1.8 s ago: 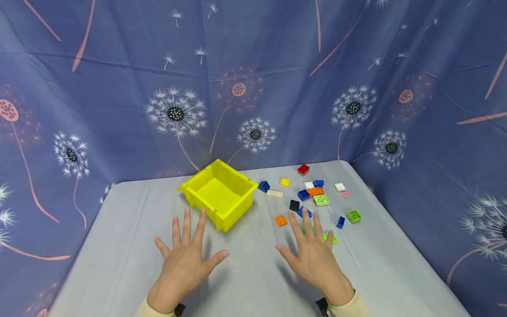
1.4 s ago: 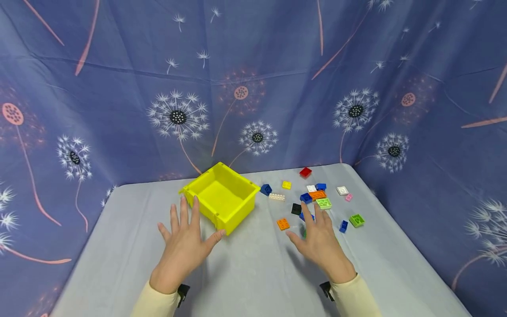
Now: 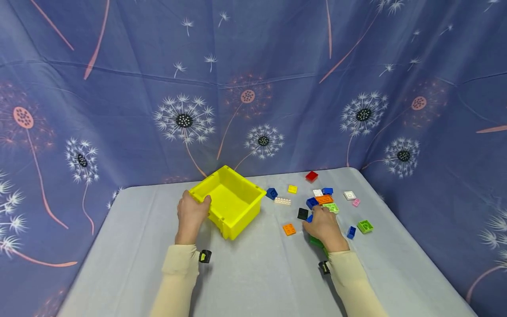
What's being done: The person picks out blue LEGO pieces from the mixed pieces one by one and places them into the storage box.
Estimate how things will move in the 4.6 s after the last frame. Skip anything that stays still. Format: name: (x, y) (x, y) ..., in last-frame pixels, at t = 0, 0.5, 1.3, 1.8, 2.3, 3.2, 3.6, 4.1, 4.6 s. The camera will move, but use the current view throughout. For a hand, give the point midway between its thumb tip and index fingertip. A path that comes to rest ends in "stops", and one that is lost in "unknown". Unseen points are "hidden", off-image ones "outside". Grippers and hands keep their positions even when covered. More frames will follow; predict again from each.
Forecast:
blue LEGO brick: (311, 218) (310, 217) (310, 216) (312, 214) (311, 210) (284, 193) (262, 189) (239, 190) (230, 194)
right hand: (316, 220) (315, 221) (315, 221) (316, 216) (314, 210) (285, 192) (262, 187) (238, 189) (231, 193)

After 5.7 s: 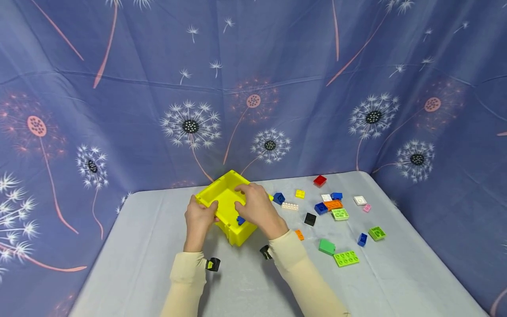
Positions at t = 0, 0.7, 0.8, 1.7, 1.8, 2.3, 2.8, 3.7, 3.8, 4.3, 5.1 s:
blue square LEGO brick: (279, 198) (279, 198) (279, 198) (279, 198) (279, 198) (279, 198) (273, 194) (276, 195) (276, 195) (276, 194) (279, 186)
right hand: (240, 196) (280, 178) (284, 178) (281, 192) (279, 193) (276, 196) (275, 198) (279, 199) (279, 199) (280, 199) (282, 187)

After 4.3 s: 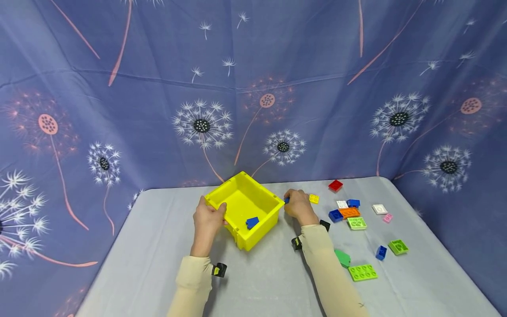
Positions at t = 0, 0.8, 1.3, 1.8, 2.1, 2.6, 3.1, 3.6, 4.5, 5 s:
blue square LEGO brick: (288, 200) (291, 191) (293, 182) (284, 180) (276, 182) (268, 185) (258, 191) (252, 200) (239, 210) (239, 210)
right hand: (292, 203) (295, 191) (295, 181) (286, 179) (278, 181) (269, 185) (260, 192) (254, 201) (252, 208) (253, 207)

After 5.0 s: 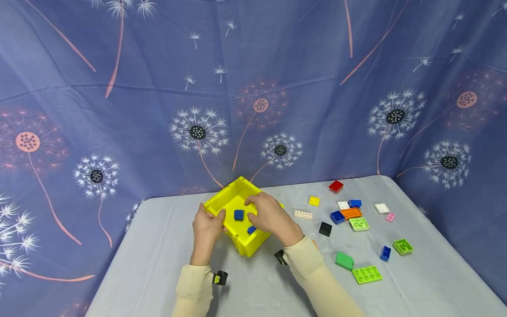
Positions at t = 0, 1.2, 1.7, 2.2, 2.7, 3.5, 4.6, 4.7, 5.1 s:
dark blue LEGO brick: (337, 217) (337, 217) (337, 217) (337, 217) (337, 217) (331, 216) (327, 209) (325, 207) (320, 201)
right hand: (251, 211) (299, 184) (337, 194) (346, 207) (339, 216) (340, 222) (334, 211) (332, 209) (324, 202)

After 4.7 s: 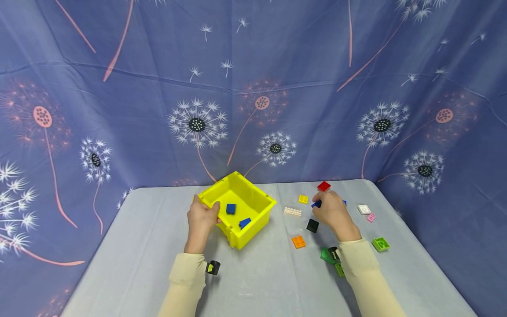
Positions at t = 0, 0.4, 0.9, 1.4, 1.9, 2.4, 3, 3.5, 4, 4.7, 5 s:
dark blue LEGO brick: (316, 204) (312, 199) (302, 192) (288, 188) (268, 188) (253, 193) (244, 200) (243, 205) (221, 211) stops
right hand: (322, 207) (315, 200) (303, 193) (289, 188) (269, 189) (253, 194) (245, 202) (245, 207) (245, 208) (249, 204) (256, 199)

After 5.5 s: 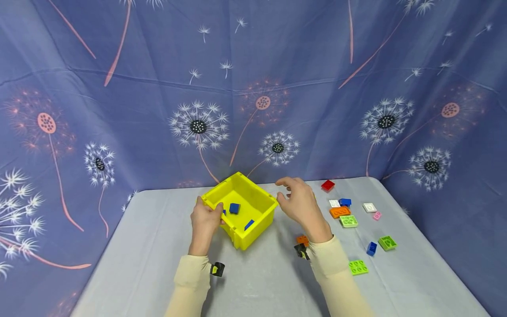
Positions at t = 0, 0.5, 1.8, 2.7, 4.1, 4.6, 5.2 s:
blue flat LEGO piece: (345, 202) (345, 202) (345, 202) (343, 204) (344, 190) (341, 178) (329, 166)
right hand: (282, 189) (308, 183) (349, 184) (349, 204) (350, 197) (343, 182) (333, 166)

